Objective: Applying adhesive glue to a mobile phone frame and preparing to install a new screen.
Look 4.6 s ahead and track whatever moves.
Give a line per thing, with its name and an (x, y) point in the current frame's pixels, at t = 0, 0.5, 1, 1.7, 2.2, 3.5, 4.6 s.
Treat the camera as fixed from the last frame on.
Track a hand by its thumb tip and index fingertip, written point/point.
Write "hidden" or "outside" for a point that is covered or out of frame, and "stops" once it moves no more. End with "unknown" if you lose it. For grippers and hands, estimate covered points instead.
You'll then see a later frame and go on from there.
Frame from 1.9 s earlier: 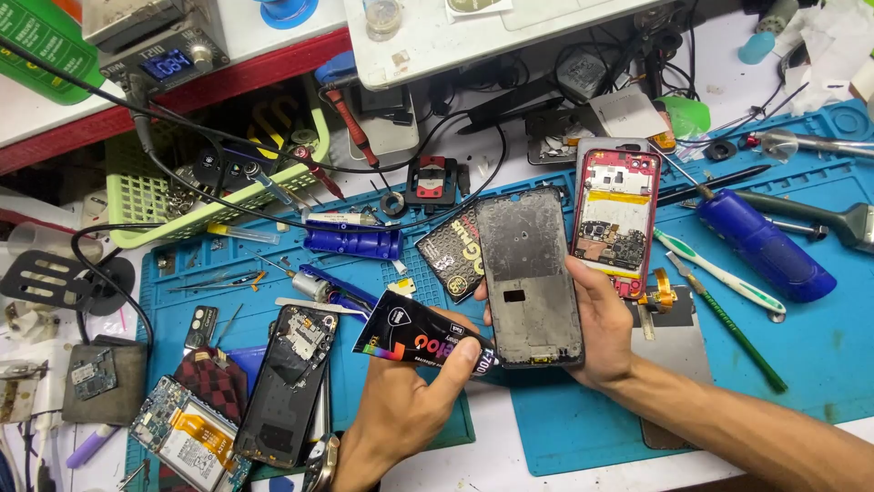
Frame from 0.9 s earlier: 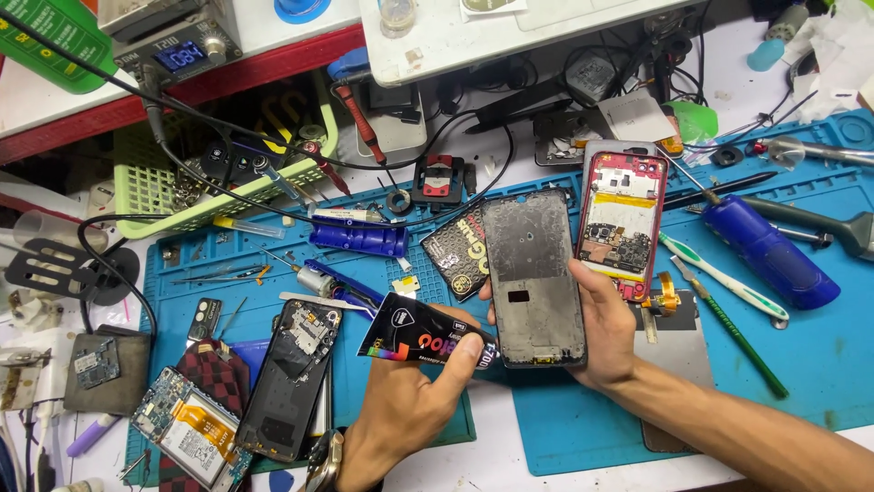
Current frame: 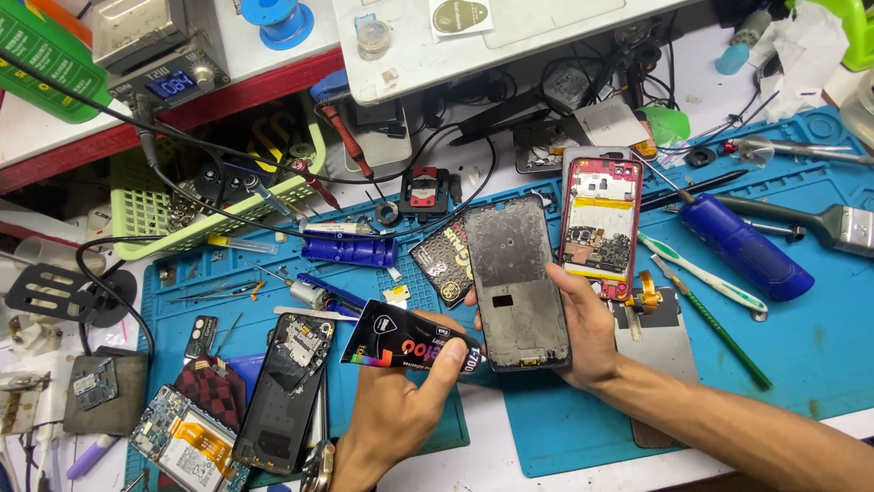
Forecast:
black adhesive glue tube: (411, 342) (405, 341) (383, 334) (406, 338) (402, 343) (409, 345) (388, 333)
gray and black phone frame: (518, 283) (514, 286) (516, 291) (516, 290) (517, 290) (518, 289) (522, 261)
left hand: (455, 341)/(466, 339) (449, 340)/(463, 335) (430, 331)/(448, 342) (451, 343)/(468, 340) (448, 344)/(463, 341) (457, 350)/(473, 344) (419, 339)/(453, 343)
right hand: (549, 262)/(479, 271) (547, 264)/(479, 274) (549, 265)/(479, 272) (552, 269)/(482, 271) (552, 270)/(482, 271) (550, 269)/(479, 273) (562, 254)/(497, 228)

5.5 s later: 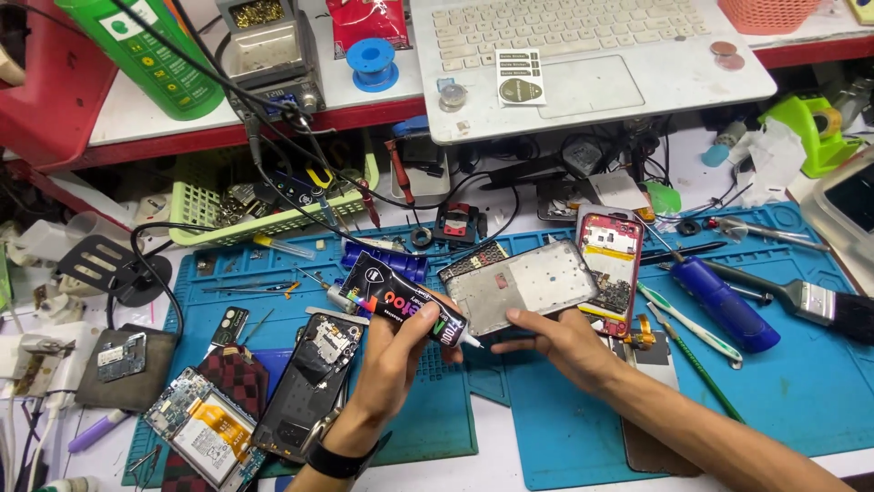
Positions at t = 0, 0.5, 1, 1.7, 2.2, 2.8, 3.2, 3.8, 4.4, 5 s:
black adhesive glue tube: (403, 301) (384, 314) (416, 341) (428, 343) stops
gray and black phone frame: (522, 287) (544, 308) (568, 319) stops
left hand: (436, 307)/(456, 312) (431, 316)/(441, 307) (459, 331)/(467, 321) (465, 334)/(471, 329) (466, 334)/(475, 331) (470, 336)/(477, 331) (472, 339)/(478, 337) (471, 338)/(478, 331) stops
right hand: (510, 315)/(498, 283) (531, 337)/(520, 370) (558, 344)/(536, 315) (570, 334)/(552, 351) (571, 332)/(551, 350) (571, 331)/(554, 356) (572, 332)/(557, 355) stops

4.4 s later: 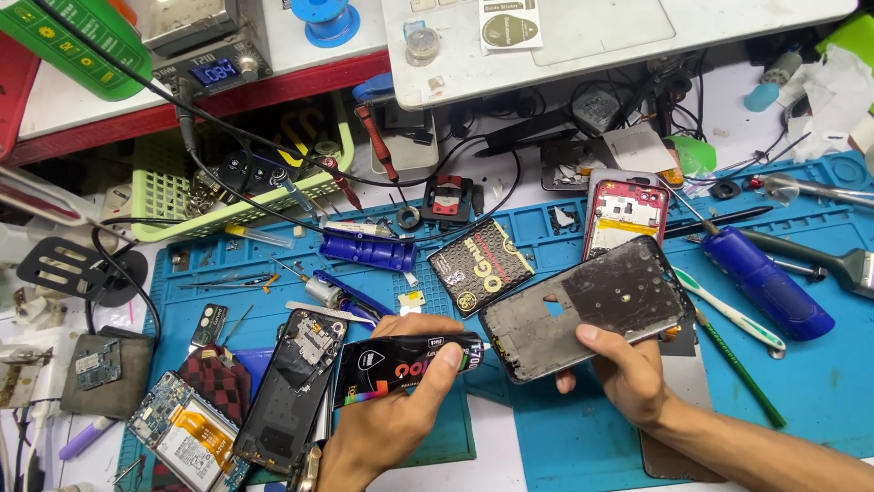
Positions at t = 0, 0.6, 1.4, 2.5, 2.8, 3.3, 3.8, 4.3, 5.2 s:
left hand: (450, 349)/(462, 335) (448, 348)/(459, 333) (446, 346)/(458, 334) (443, 345)/(456, 331) (445, 344)/(455, 329) (446, 344)/(458, 333) (446, 344)/(453, 330) (445, 344)/(452, 327) (438, 337)/(445, 317)
right hand: (581, 329)/(562, 354) (581, 329)/(558, 348) (581, 331)/(559, 366) (581, 331)/(558, 350) (582, 331)/(559, 355) (581, 332)/(561, 338) stops

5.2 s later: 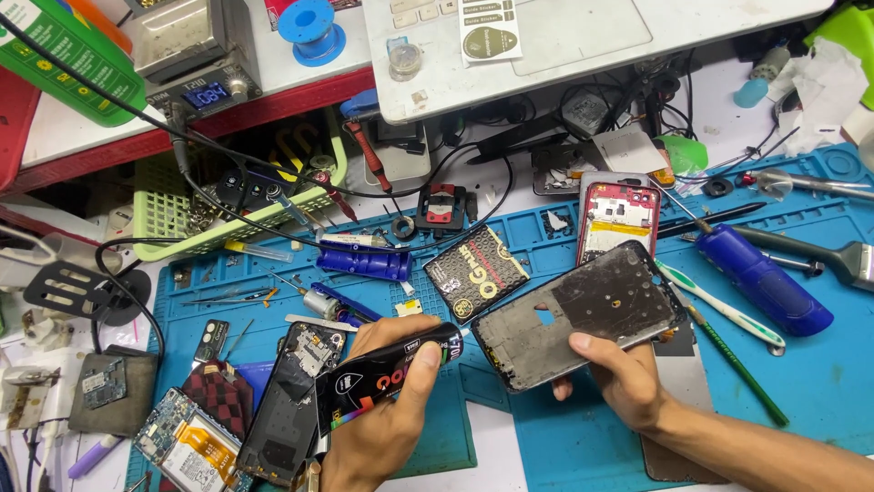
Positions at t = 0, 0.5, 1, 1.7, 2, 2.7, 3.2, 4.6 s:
black adhesive glue tube: (389, 372) (390, 372) (390, 369) (411, 385) stops
left hand: (429, 347)/(438, 326) (430, 349)/(438, 330) (430, 343)/(432, 315) (457, 368)/(468, 357) stops
right hand: (575, 340)/(556, 348) (574, 339)/(556, 340) (575, 337)/(556, 332) (580, 328)/(561, 385) stops

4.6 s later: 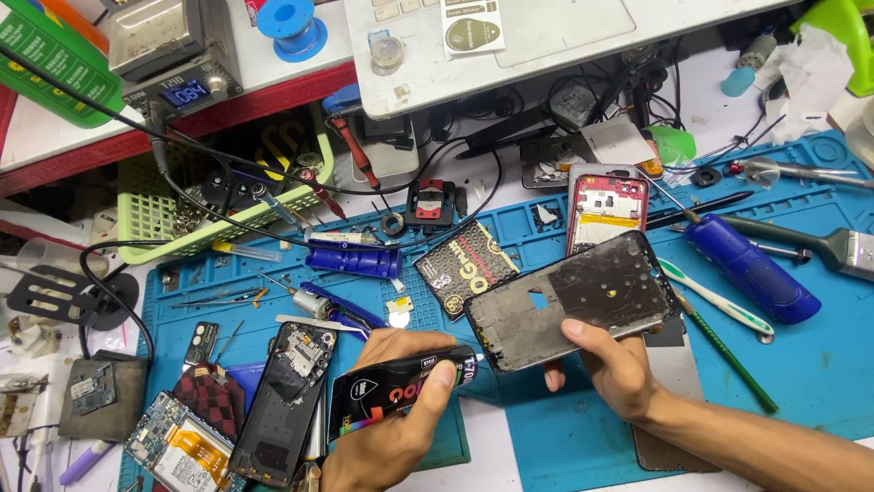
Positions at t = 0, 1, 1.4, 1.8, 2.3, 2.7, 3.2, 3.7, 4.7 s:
black adhesive glue tube: (402, 384) (410, 389) (411, 389) (415, 391) (413, 390) (405, 387) (398, 384) (379, 350) (371, 353)
gray and black phone frame: (571, 301) (570, 299) (568, 299) (568, 301) (569, 299) (569, 300) (569, 298) (548, 301) (515, 322)
left hand: (445, 362)/(458, 351) (456, 371)/(468, 363) (458, 372)/(470, 359) (461, 375)/(473, 359) (459, 373)/(471, 361) (450, 368)/(461, 358) (440, 363)/(454, 352) (401, 342)/(437, 347) (395, 346)/(425, 350)
right hand: (568, 324)/(554, 380) (569, 322)/(553, 383) (564, 323)/(556, 374) (564, 324)/(554, 380) (565, 323)/(554, 384) (565, 322)/(552, 383) (565, 322)/(551, 378) (553, 344)/(500, 325) (544, 405)/(475, 329)

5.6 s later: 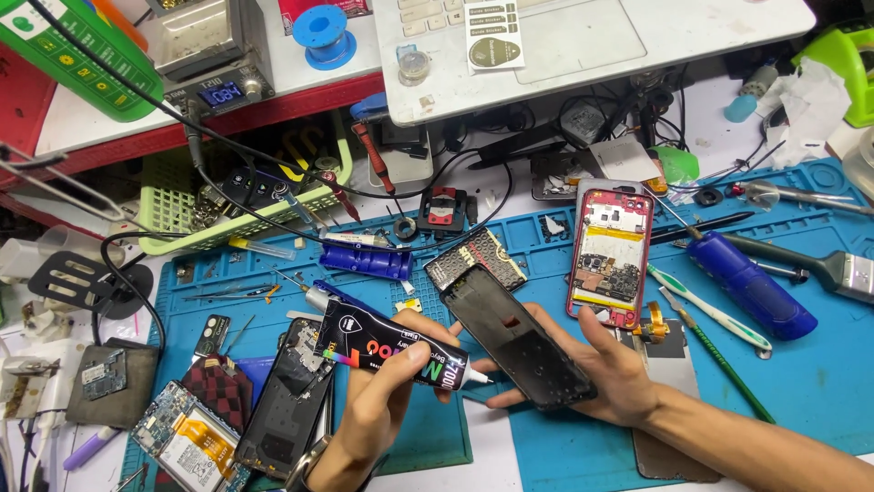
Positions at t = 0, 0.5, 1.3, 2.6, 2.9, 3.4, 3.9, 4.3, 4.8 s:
gray and black phone frame: (518, 338) (539, 356) stops
left hand: (422, 347)/(450, 349) (427, 334)/(439, 328) (440, 338)/(449, 329) (435, 336)/(443, 328) (434, 337)/(442, 329) (432, 337)/(441, 326) (430, 336)/(438, 323) (428, 332)/(436, 316) (428, 331)/(434, 317)
right hand: (582, 309)/(487, 312) (579, 309)/(487, 340) stops

